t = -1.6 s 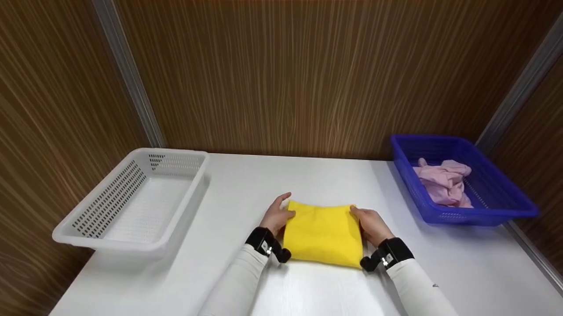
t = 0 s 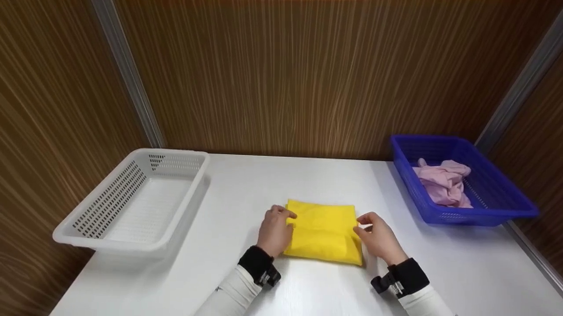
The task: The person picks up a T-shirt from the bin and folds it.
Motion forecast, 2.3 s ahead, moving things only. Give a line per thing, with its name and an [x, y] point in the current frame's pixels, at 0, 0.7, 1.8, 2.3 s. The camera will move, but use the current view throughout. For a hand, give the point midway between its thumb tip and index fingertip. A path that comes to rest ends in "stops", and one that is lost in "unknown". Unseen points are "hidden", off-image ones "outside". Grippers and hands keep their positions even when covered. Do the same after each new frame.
yellow T-shirt: [323, 232] [321, 231] [319, 217] [317, 200]
left hand: [301, 223] [313, 258] [309, 240] [309, 218]
right hand: [358, 225] [331, 262] [338, 243] [335, 220]

